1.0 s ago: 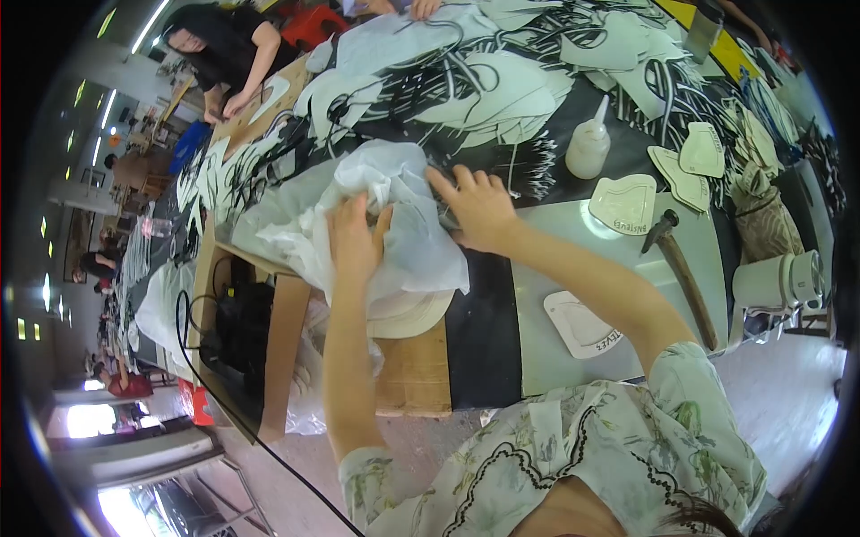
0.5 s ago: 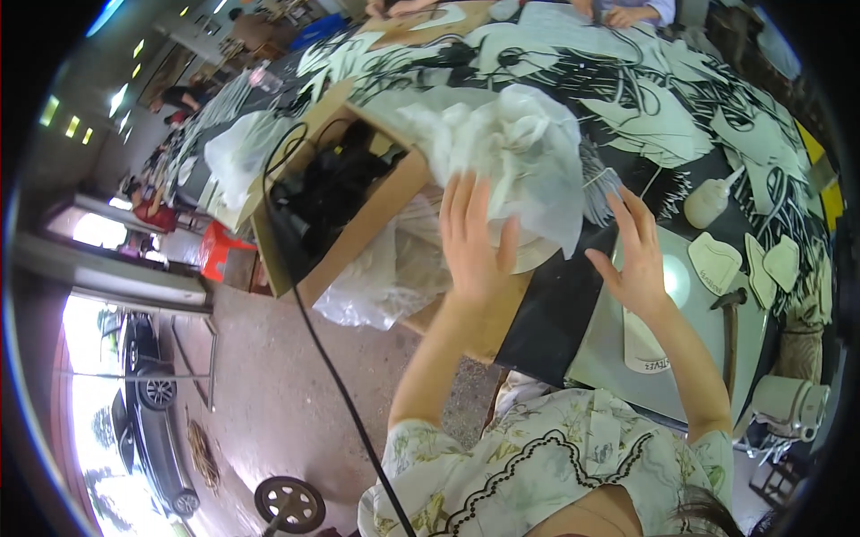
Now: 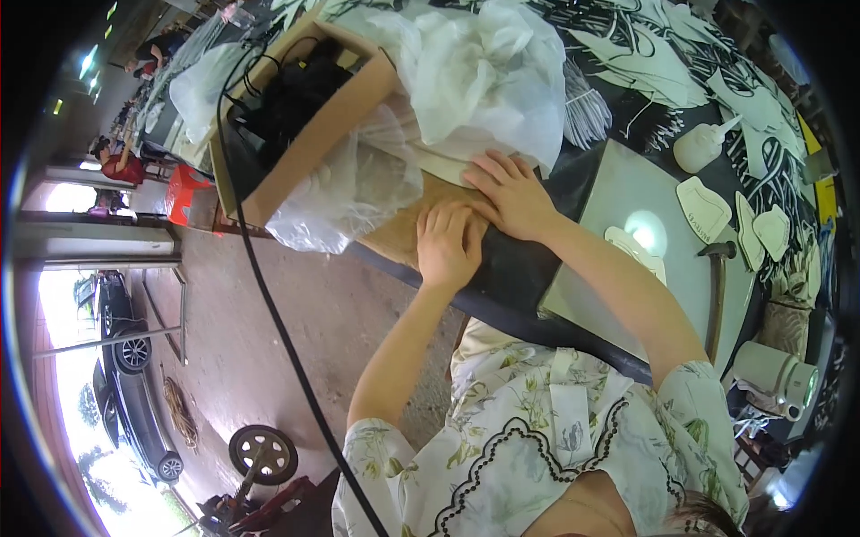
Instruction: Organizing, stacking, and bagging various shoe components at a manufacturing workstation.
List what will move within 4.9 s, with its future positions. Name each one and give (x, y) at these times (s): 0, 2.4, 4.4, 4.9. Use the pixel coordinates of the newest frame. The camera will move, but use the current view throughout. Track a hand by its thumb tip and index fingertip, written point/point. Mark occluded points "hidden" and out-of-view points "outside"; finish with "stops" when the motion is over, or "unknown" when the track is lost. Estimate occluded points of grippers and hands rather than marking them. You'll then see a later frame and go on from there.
white plastic bag with handwriting: (204, 87) (231, 65) (519, 101) (487, 116)
left hand: (473, 225)/(469, 211) (198, 92)/(207, 87) (281, 253)/(293, 247) (384, 302)/(346, 254)
right hand: (477, 205)/(472, 175) (552, 265)/(552, 248) (484, 118)/(482, 89) (542, 173)/(531, 97)

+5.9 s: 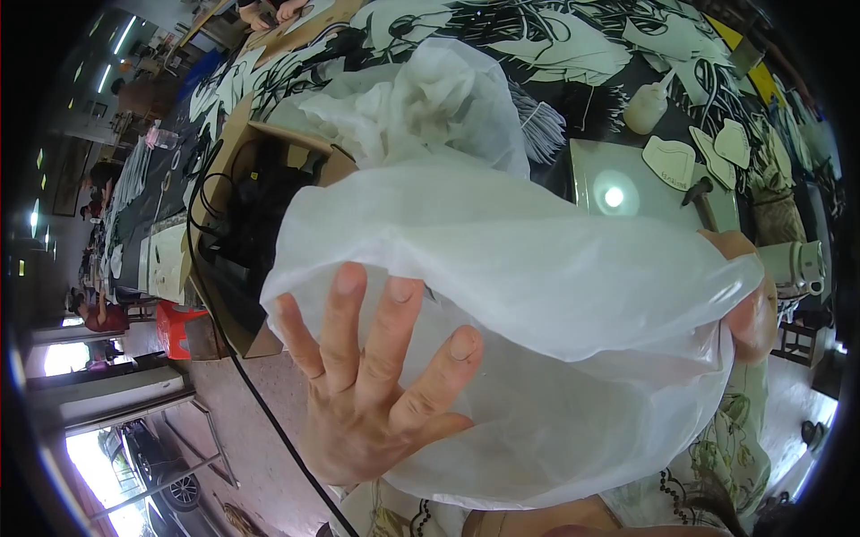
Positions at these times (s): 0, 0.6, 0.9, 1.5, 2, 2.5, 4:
white plastic bag with handwriting: (517, 329) (475, 320) (512, 297) (471, 331) (476, 325) (474, 324) (465, 317)
banded bundle of black shoe pieces: (594, 107) (594, 107) (594, 107) (531, 40) (418, 131) (421, 134) (434, 136)
banded bundle of blue-grey shoe pieces: (539, 128) (539, 128) (539, 128) (539, 128) (539, 128) (524, 119) (373, 109)
left hand: (465, 416)/(475, 329) (482, 376)/(495, 335) (495, 335)/(534, 301) (453, 201)/(425, 196) (431, 161)/(406, 134) (440, 176)/(410, 145) (411, 137)/(378, 114)
right hand: (732, 290)/(717, 342) (578, 312)/(548, 298) (571, 132)/(568, 70) (536, 23)/(512, 7) (438, 134)/(405, 85) (524, 163)/(515, 89) (389, 133)/(364, 82)

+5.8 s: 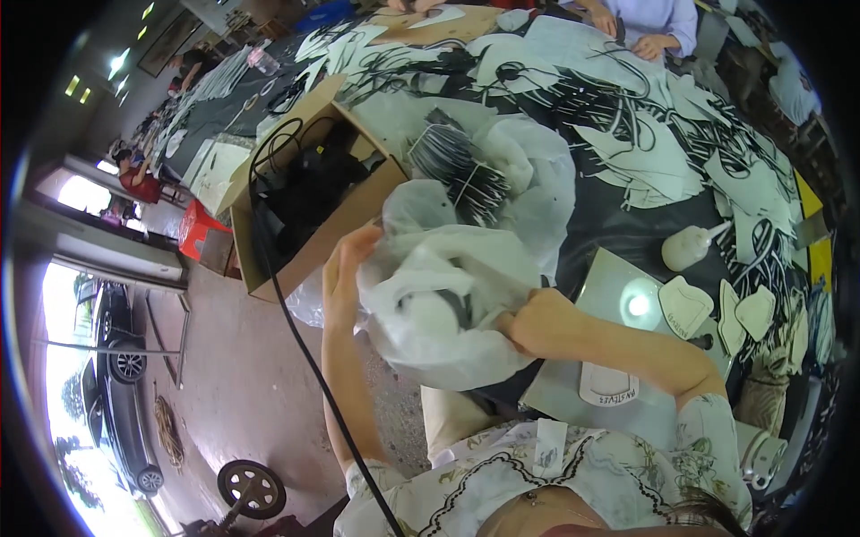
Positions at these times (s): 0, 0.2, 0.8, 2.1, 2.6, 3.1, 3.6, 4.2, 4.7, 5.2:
white plastic bag with handwriting: (443, 298) (440, 285) (432, 299) (409, 305) (419, 313) (447, 310) (435, 303) (431, 300) (438, 280) (447, 282)
left hand: (373, 247)/(385, 235) (452, 357)/(458, 310) (359, 320)/(346, 305) (275, 269)/(268, 274) (331, 277)/(325, 276) (396, 306)/(397, 294) (408, 314)/(388, 261) (399, 285)/(402, 257) (439, 295)/(455, 257) (450, 242)/(440, 207)
right hand: (503, 344)/(519, 332) (491, 343)/(499, 333) (509, 305)/(513, 289) (439, 314)/(421, 277) (493, 358)/(480, 329) (484, 386)/(479, 380) (446, 345)/(426, 331) (455, 268)/(451, 245) (466, 265)/(440, 220) (484, 300)/(471, 273)

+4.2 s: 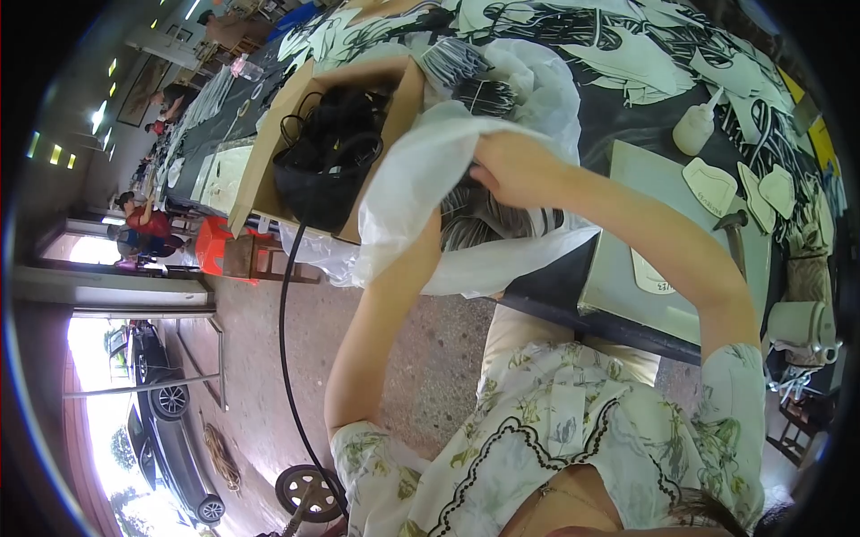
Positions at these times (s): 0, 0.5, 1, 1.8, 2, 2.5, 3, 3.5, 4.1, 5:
white plastic bag with handwriting: (464, 215) (466, 197) (475, 200) (488, 206) (488, 206) (487, 199) (480, 214) (481, 205) (503, 204) (511, 205)
small stack of white shoe pieces: hidden hidden hidden (499, 157) (536, 132) (629, 168) (641, 185) (649, 185) stops
left hand: (428, 207)/(425, 179) (470, 215)/(477, 176) (469, 161)/(451, 132) (480, 155)/(478, 151) (521, 121)/(519, 115) (473, 224)/(468, 214) (423, 231)/(415, 230) (438, 184)/(435, 155) (458, 147)/(467, 109) (506, 181)/(492, 133)
right hand: (481, 176)/(471, 155) (491, 174)/(455, 131) (517, 209)/(497, 185) (521, 133)/(499, 127) (537, 176)/(514, 134) (632, 200)/(620, 157) (648, 188)/(654, 162) (477, 134)/(464, 94) (491, 117)/(481, 92) (510, 103)/(503, 92)

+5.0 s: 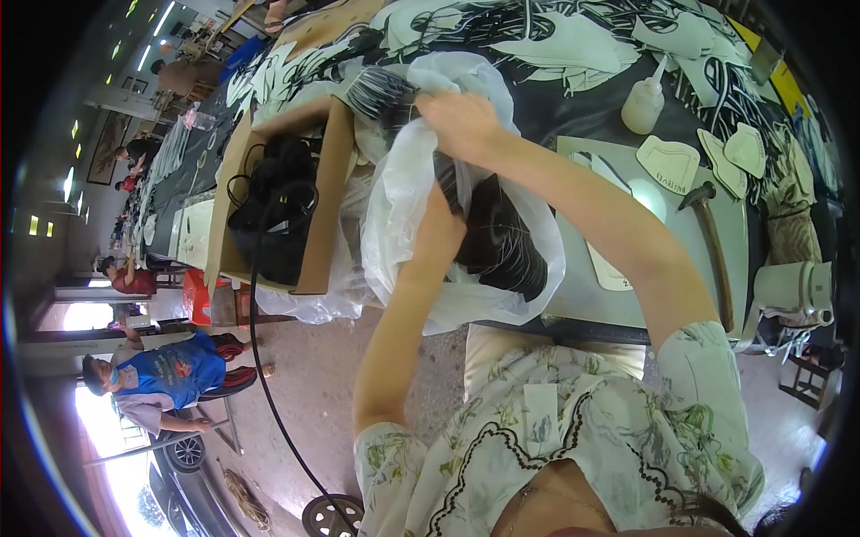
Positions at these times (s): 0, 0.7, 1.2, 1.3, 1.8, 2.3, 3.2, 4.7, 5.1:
white plastic bag with handwriting: (457, 228) (452, 229) (453, 202) (453, 202) (453, 202) (442, 216) (439, 239) (458, 245) (457, 249)
banded stack of black and pale grey shoe pieces: hidden (417, 172) (556, 134) (561, 107) (580, 104) (568, 104) stops
thick banded bundle of black-and-white shoe pieces: hidden hidden hidden hidden hidden (424, 221) (424, 221) (480, 300) (487, 294)
left hand: (449, 204)/(424, 160) (404, 172)/(408, 162) (570, 141)/(532, 101) (582, 110)/(549, 88) (599, 121)/(591, 83) (421, 260)/(409, 253) (428, 333)/(404, 307) (493, 314)/(462, 286) (486, 301)/(457, 280)
right hand: (439, 123)/(431, 114) (473, 129)/(454, 113) (583, 168)/(554, 71) (626, 115)/(615, 71) (630, 176)/(625, 155) (460, 253)/(446, 242) (481, 272)/(472, 267) (525, 295)/(506, 295) (539, 294)/(518, 295)

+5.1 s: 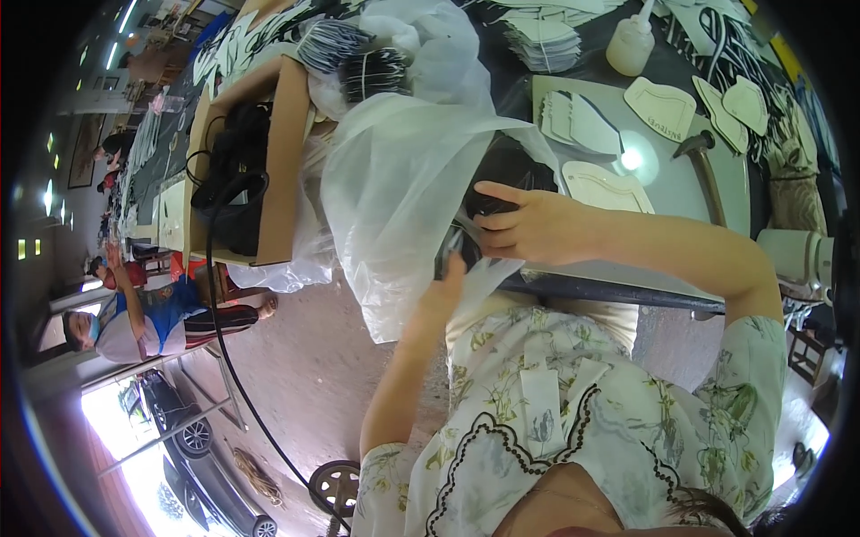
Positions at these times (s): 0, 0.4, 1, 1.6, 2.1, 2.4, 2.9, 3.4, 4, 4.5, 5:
white plastic bag with handwriting: (423, 201) (422, 204) (426, 201) (423, 198) (421, 198) (419, 192) (479, 97) stops
thick banded bundle of black-and-white shoe pieces: (457, 250) (443, 240) (443, 248) (433, 230) (383, 229) (392, 238) (473, 249) (523, 173) (691, 39) hidden hidden
left hand: (461, 257)/(428, 235) (426, 257)/(402, 233) (461, 262)/(431, 233) (420, 235)/(392, 208) (356, 228)/(346, 205) (343, 239)/(358, 201) (400, 250)/(438, 209) (558, 282)/(416, 107) (585, 141)/(553, 99) (583, 192)/(555, 147) (596, 197)/(598, 184)
right hand: (518, 248)/(494, 249) (492, 245)/(465, 248) (490, 253)/(479, 250) (501, 248)/(498, 249) (496, 238)/(496, 239) (486, 243)/(479, 240) (471, 282)/(462, 147) (637, 330)/(563, 65) (693, 28)/(714, 34) (645, 43)/(670, 7) (664, 126)/(681, 96)

